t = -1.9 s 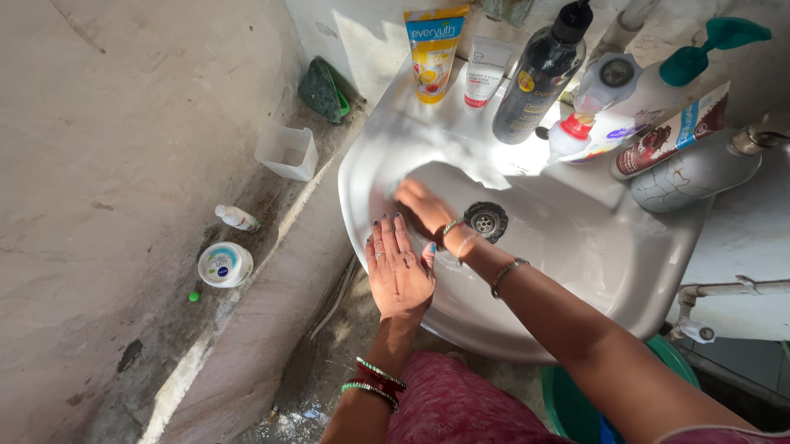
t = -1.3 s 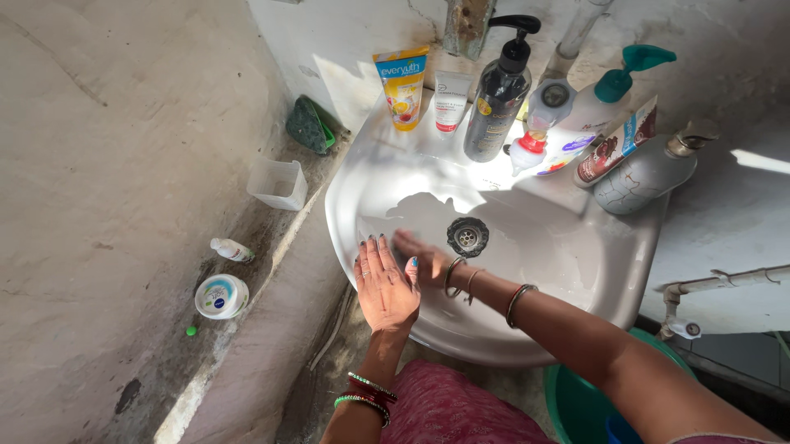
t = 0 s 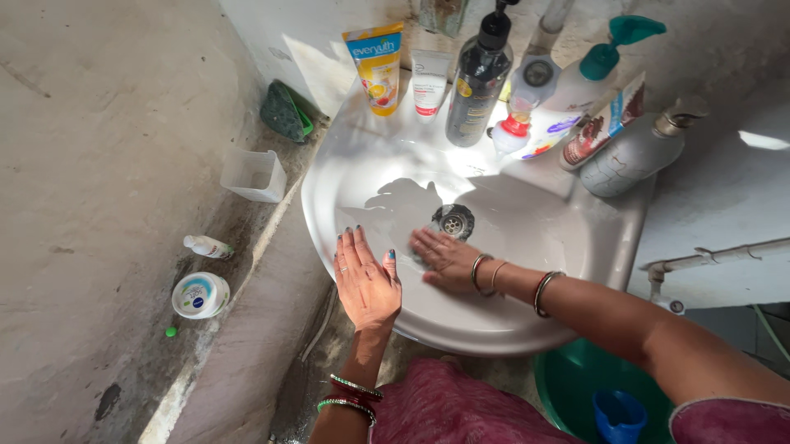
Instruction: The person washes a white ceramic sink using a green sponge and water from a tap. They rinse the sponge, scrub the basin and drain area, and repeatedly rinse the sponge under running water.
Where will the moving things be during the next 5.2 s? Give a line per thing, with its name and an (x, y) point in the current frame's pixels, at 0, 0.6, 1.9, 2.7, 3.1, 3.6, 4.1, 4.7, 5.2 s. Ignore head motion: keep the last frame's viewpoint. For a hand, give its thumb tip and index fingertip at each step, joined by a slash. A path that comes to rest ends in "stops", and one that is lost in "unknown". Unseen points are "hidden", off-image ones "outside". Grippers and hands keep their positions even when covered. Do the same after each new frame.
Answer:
green scrub sponge: (427, 244) (467, 304) (435, 245) (450, 224) (392, 241) (387, 188) (458, 189) (474, 192) (519, 238)
right hand: (409, 286)/(397, 249) (471, 324)/(455, 298) (430, 277)/(416, 251) (461, 233)/(458, 234) (401, 264)/(384, 245) (400, 210)/(386, 196) (473, 212)/(477, 213) (495, 209)/(495, 211) (533, 267)/(507, 245)

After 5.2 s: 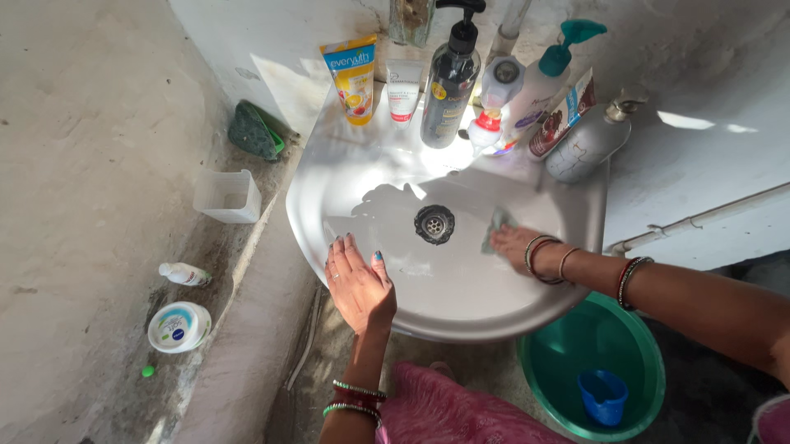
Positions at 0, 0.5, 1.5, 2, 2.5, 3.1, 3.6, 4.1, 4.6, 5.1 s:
green scrub sponge: (497, 231) (495, 217) (372, 236) (340, 200) (356, 217) (389, 271) (395, 270) (462, 281) (481, 273) (485, 213)
right hand: (514, 257)/(487, 239) (509, 249)/(484, 221) (389, 272)/(357, 240) (353, 239)/(338, 200) (361, 248)/(341, 217) (397, 282)/(363, 259) (438, 296)/(397, 275) (476, 302)/(437, 282) (491, 300)/(470, 289) (489, 228)/(465, 212)

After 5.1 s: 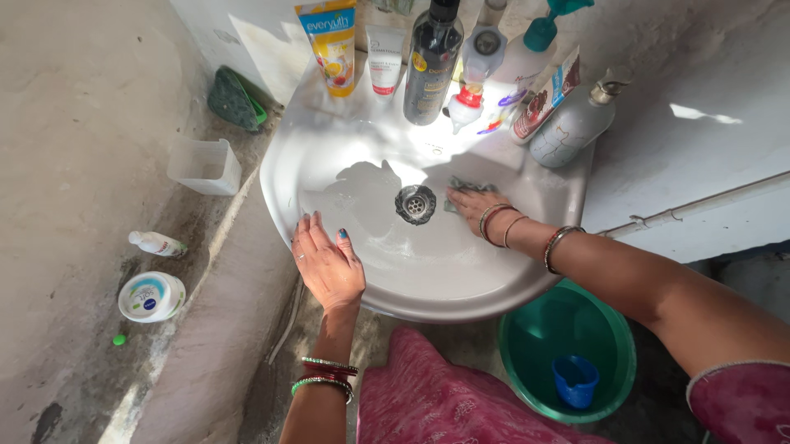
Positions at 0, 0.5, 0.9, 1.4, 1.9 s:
green scrub sponge: (465, 195) (384, 267) (363, 223) (337, 170) (344, 197)
right hand: (469, 210)/(446, 193) (422, 276)/(372, 261) (360, 276)/(334, 262) (342, 213)/(320, 185) (342, 243)/(322, 210)

